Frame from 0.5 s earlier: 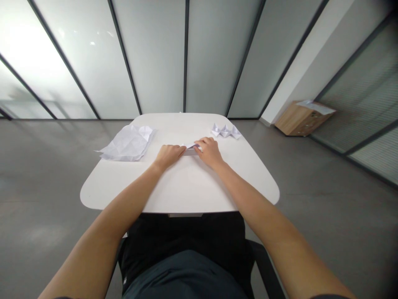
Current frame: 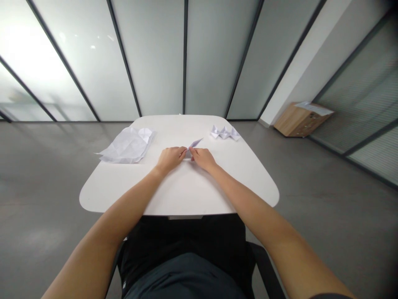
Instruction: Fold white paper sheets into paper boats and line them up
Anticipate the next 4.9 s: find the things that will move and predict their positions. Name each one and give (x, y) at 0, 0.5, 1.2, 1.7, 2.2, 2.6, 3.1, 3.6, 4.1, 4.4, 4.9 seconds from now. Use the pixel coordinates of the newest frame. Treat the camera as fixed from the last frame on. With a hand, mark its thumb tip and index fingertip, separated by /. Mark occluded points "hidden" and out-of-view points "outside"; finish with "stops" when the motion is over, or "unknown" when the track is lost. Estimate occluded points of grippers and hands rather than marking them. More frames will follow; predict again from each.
folded white paper sheet: (192, 148) (192, 145) (190, 145) (186, 148) (186, 149) (186, 151) (186, 150) (188, 148) (184, 143) stops
left hand: (186, 151)/(186, 152) (188, 153)/(189, 147) (185, 153)/(187, 139) (178, 147)/(181, 138) (179, 147)/(182, 143) (177, 148)/(181, 142) (177, 142)/(181, 144) (185, 150)/(184, 143) stops
right hand: (190, 148)/(190, 158) (193, 149)/(190, 155) (193, 149)/(190, 152) (193, 149)/(191, 152) (194, 147)/(189, 143) (196, 148)/(190, 141) (197, 146)/(192, 144) (192, 150)/(190, 142) (193, 147)/(193, 143) (188, 152)/(187, 153) (188, 152)/(190, 154)

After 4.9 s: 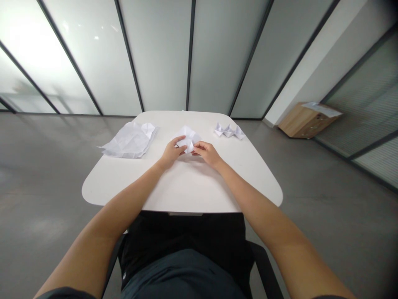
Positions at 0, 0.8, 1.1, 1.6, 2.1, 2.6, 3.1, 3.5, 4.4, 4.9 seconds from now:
folded white paper sheet: (188, 140) (185, 136) (185, 136) (186, 138) (192, 139) (193, 138) (193, 138) (191, 138) (189, 150) (189, 151)
left hand: (188, 147)/(186, 137) (187, 147)/(183, 133) (188, 146)/(182, 133) (188, 147)/(181, 134) (192, 145)/(190, 137) (190, 146)/(185, 135) (188, 146)/(185, 141) (187, 145)/(185, 142) (189, 143)/(186, 150) (191, 144)/(189, 149)

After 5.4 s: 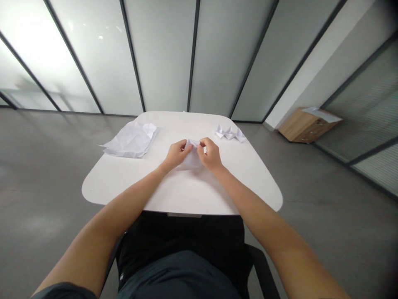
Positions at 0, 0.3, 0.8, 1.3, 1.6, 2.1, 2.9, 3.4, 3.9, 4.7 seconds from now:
left hand: (193, 145)/(192, 149) (189, 145)/(187, 150) (188, 144)/(187, 150) (189, 147)/(187, 152) (190, 143)/(190, 150) (186, 146)/(188, 144) (188, 148)/(187, 150) (187, 147)/(185, 151) (180, 151)/(181, 148) (174, 155)/(178, 152)
right hand: (199, 146)/(199, 148) (198, 145)/(196, 146) (194, 147)/(192, 148) (191, 149)/(188, 149) (193, 149)/(188, 147) (195, 148)/(196, 151) (195, 148)/(196, 152) (196, 147)/(196, 150) (199, 154)/(197, 152) (200, 157)/(197, 154)

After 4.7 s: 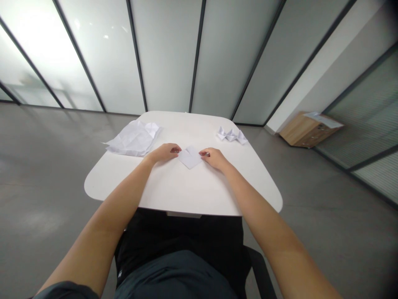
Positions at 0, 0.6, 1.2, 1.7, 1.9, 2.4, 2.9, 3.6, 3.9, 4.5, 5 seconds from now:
folded white paper sheet: (190, 157) (190, 158) (191, 158) (190, 158) (189, 158) (189, 156) (191, 155) (190, 153) (190, 150) stops
left hand: (176, 155)/(180, 151) (174, 156)/(178, 157) (186, 161)/(182, 158) (187, 159)/(188, 159) (186, 162)/(187, 160) (184, 160)/(185, 156) (187, 159)/(185, 157) (183, 156)/(182, 144) (182, 154)/(185, 144) (184, 145)/(184, 144) (185, 143)/(185, 144)
right hand: (202, 158)/(199, 154) (203, 160)/(200, 160) (200, 159)/(196, 158) (190, 159)/(190, 158) (189, 162)/(189, 158) (190, 161)/(190, 158) (197, 156)/(199, 159) (198, 157)/(199, 150) (198, 156)/(199, 146) (203, 149)/(202, 146) (204, 144)/(204, 146)

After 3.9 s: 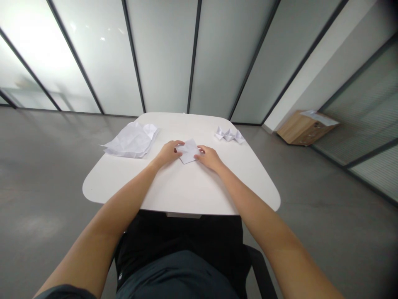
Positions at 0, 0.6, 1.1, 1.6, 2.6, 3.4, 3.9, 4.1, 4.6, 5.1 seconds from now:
left hand: (180, 154)/(183, 145) (182, 146)/(182, 145) (183, 144)/(183, 145) (182, 155)/(182, 153) (188, 162)/(188, 157) (186, 151)/(186, 154) (187, 153)/(188, 145) (189, 152)/(187, 139) stops
right hand: (196, 156)/(196, 147) (201, 149)/(199, 146) (202, 145)/(201, 146) (200, 155)/(199, 153) (192, 160)/(191, 158) (191, 158)/(189, 151) (197, 150)/(194, 153) (198, 150)/(196, 148) (196, 151)/(196, 146) (189, 153)/(188, 149)

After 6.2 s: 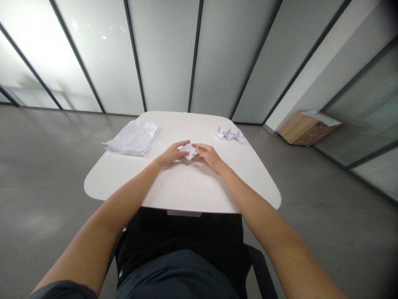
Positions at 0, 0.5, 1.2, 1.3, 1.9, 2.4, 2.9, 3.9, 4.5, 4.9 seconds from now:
left hand: (190, 154)/(190, 142) (190, 154)/(190, 147) (191, 155)/(191, 147) (191, 155)/(191, 146) (193, 154)/(191, 144) (192, 155)/(192, 146) (185, 153)/(186, 153) (185, 159)/(184, 156) stops
right hand: (194, 152)/(191, 146) (195, 153)/(193, 146) (193, 153)/(193, 146) (193, 153)/(193, 146) (191, 156)/(191, 144) (195, 151)/(193, 145) (195, 156)/(192, 152) (195, 162)/(192, 158) stops

